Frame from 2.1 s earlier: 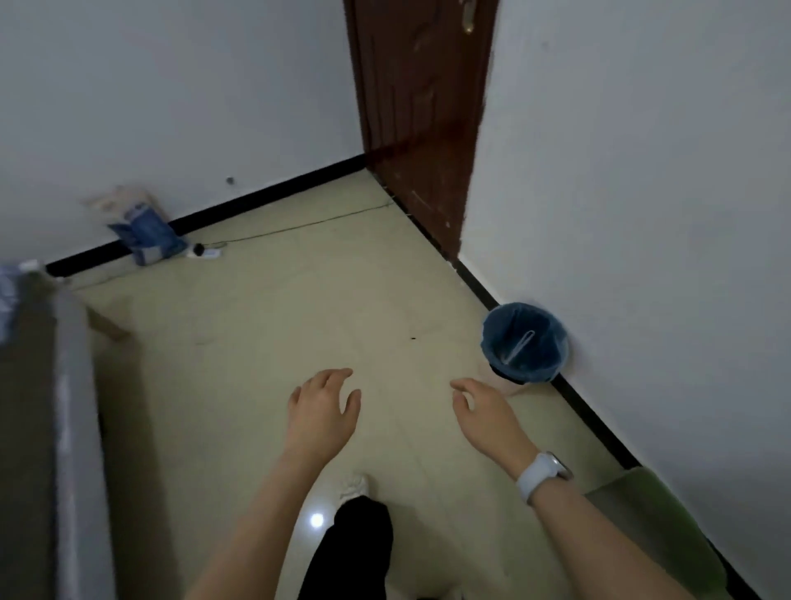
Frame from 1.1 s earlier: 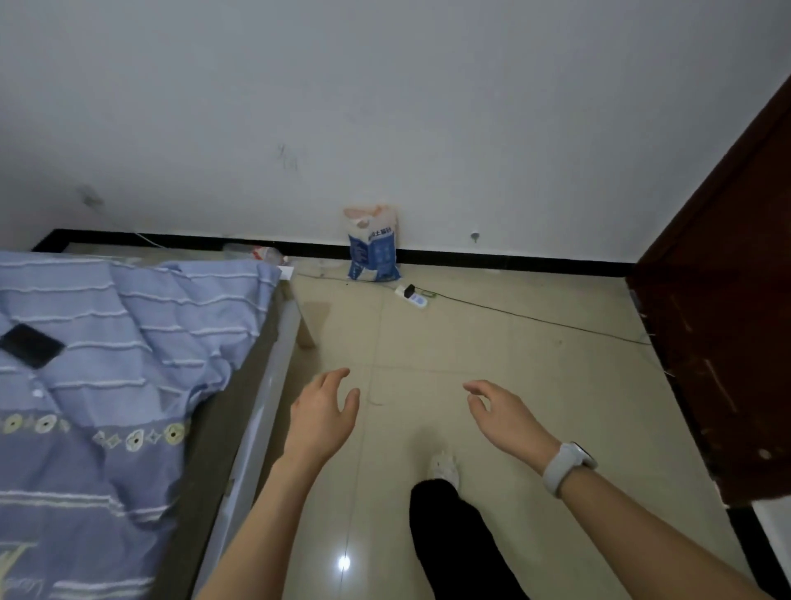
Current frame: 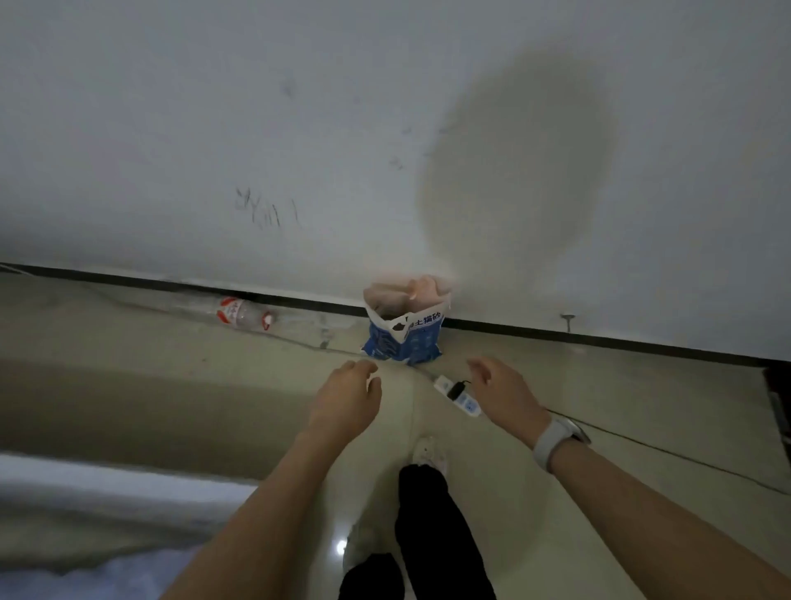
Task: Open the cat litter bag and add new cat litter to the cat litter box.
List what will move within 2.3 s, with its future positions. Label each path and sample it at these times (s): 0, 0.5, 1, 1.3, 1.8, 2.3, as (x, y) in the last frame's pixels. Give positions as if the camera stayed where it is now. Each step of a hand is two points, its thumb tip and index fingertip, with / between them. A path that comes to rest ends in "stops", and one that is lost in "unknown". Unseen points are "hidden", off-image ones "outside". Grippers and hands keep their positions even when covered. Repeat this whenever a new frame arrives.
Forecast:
blue, white and orange cat litter bag: (407, 322) (402, 324) (403, 345) (403, 352) (404, 349) (505, 433)
left hand: (374, 377)/(373, 363) (399, 320)/(401, 308) (396, 344)/(392, 343) (381, 331)/(377, 341) (417, 291)/(413, 306) (576, 432)/(558, 432)
right hand: (474, 369)/(466, 361) (414, 287)/(411, 285) (411, 306)/(415, 312) (417, 298)/(410, 308) (404, 326)/(422, 326) (596, 472)/(582, 467)

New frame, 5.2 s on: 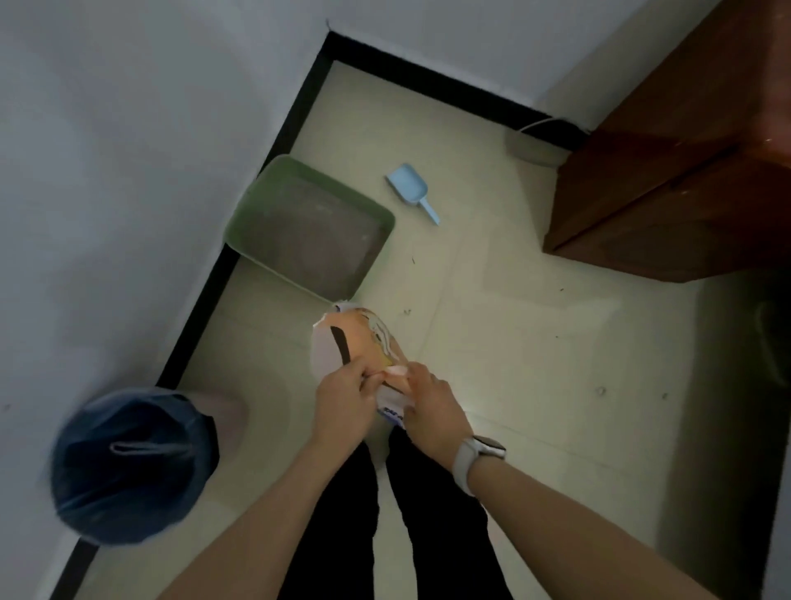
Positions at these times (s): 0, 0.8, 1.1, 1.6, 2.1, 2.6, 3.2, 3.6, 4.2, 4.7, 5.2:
blue, white and orange cat litter bag: (365, 356) (369, 341) (374, 342) (381, 342) (375, 342) (384, 308) (368, 259) (303, 243) (248, 212) (287, 235) (332, 252)
left hand: (379, 372)/(373, 386) (372, 344)/(369, 350) (382, 371)/(374, 348) (379, 369)/(379, 353) (389, 356)/(396, 333) (416, 354)/(403, 294) (396, 271)/(378, 284) (309, 200)/(266, 205) (233, 154)/(223, 155) (287, 226)/(293, 208) (318, 224)/(334, 250)
right hand: (413, 401)/(410, 351) (419, 357)/(411, 339) (432, 360)/(420, 347) (453, 352)/(444, 344) (435, 364)/(432, 371) (402, 335)/(403, 351) (444, 321)/(452, 291) (382, 280)/(388, 271) (292, 233)/(314, 252) (327, 249)/(336, 250) (372, 268)/(384, 288)

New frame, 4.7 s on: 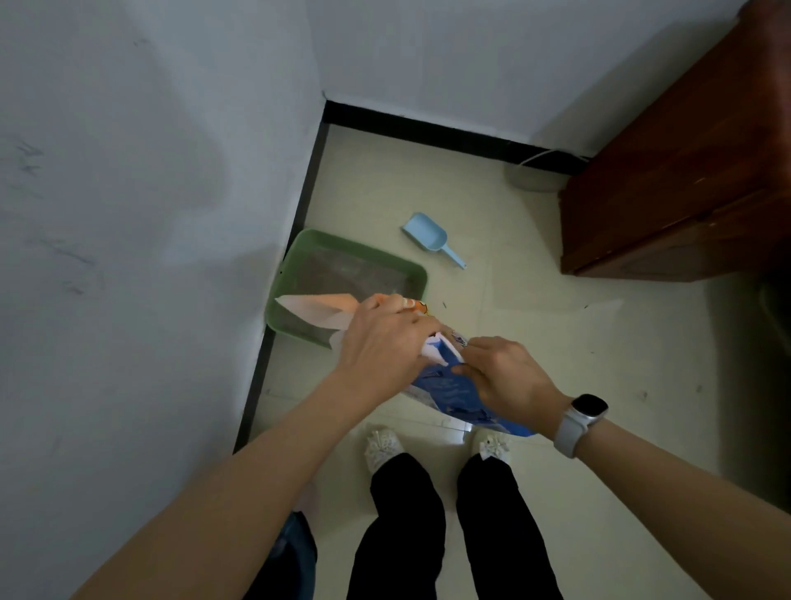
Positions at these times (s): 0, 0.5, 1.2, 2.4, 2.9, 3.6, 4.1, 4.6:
blue, white and orange cat litter bag: (423, 362) (469, 373) (468, 313) (458, 267) (454, 256) (451, 261) (453, 272) (445, 265)
left hand: (425, 358)/(425, 339) (470, 361)/(474, 372) (467, 313)/(488, 304) (407, 274)/(399, 255) (400, 270)/(405, 259) (396, 285)/(400, 268) (396, 297)/(388, 284) (380, 294)/(374, 293)
right hand: (459, 368)/(471, 369) (505, 379)/(514, 392) (539, 350)/(542, 354) (523, 256)/(537, 263) (510, 240)/(526, 245) (501, 244)/(518, 254) (503, 247)/(516, 259) (502, 234)/(516, 246)

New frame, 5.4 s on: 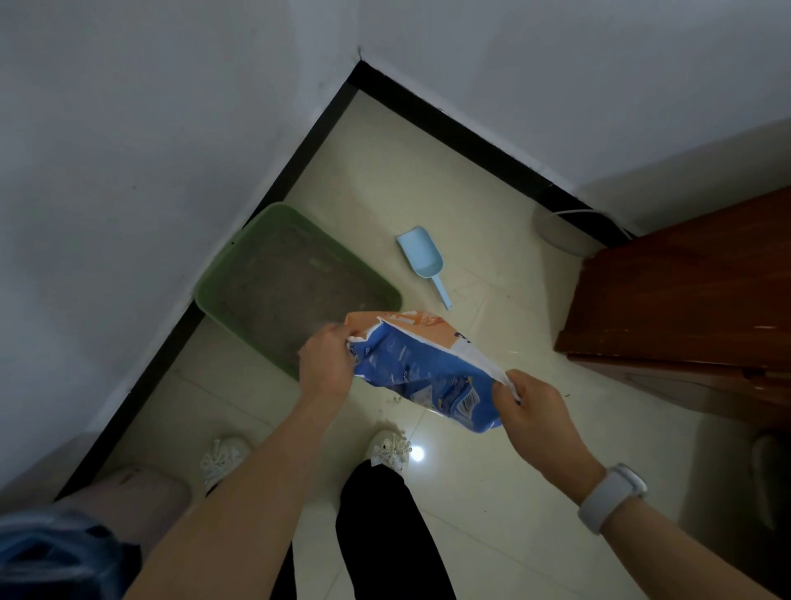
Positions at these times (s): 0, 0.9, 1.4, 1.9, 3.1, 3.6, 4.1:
blue, white and orange cat litter bag: (420, 365) (395, 372) (416, 358) (431, 356) (416, 342) (439, 375) (436, 525)
left hand: (343, 343)/(353, 333) (382, 366)/(388, 357) (400, 372)/(410, 373) (393, 405)/(392, 388) (438, 356)/(435, 357) (442, 406)/(446, 393) (450, 553)/(436, 566)
right hand: (499, 381)/(507, 406) (498, 444)/(500, 419) (419, 384)/(411, 371) (436, 383)/(427, 383) (461, 381)/(466, 385) (493, 419)/(486, 407) (507, 584)/(511, 571)

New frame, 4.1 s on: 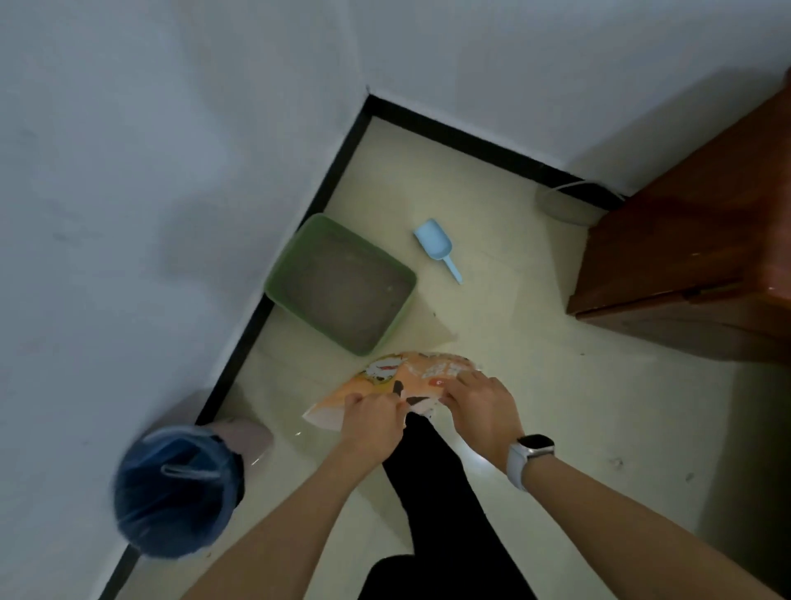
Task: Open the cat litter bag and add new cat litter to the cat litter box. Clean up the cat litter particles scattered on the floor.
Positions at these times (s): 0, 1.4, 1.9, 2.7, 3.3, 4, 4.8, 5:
blue, white and orange cat litter bag: (395, 384) hidden hidden outside outside outside hidden hidden

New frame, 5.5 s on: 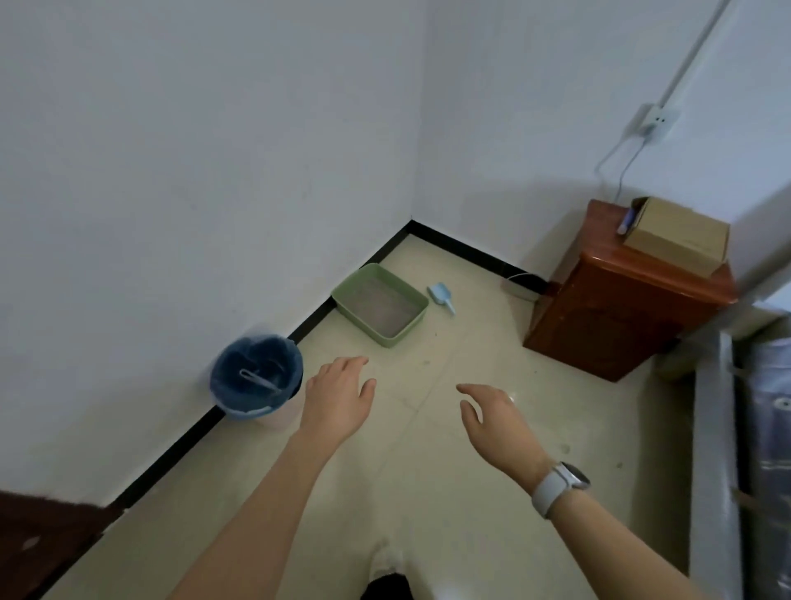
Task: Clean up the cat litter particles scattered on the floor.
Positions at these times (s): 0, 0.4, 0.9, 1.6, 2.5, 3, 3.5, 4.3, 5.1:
left hand: (371, 374)/(366, 352) (397, 304)/(391, 294) (378, 338)/(372, 337) (350, 378)/(336, 374) (346, 372)/(334, 367) (338, 369)/(328, 366) stops
right hand: (463, 400)/(457, 383) (461, 307)/(455, 301) (422, 310)/(419, 311) (379, 367)/(375, 362) (374, 356)/(371, 349) (366, 352)/(366, 341) (373, 346)/(370, 338) (362, 341)/(359, 331) (352, 332)/(348, 324)

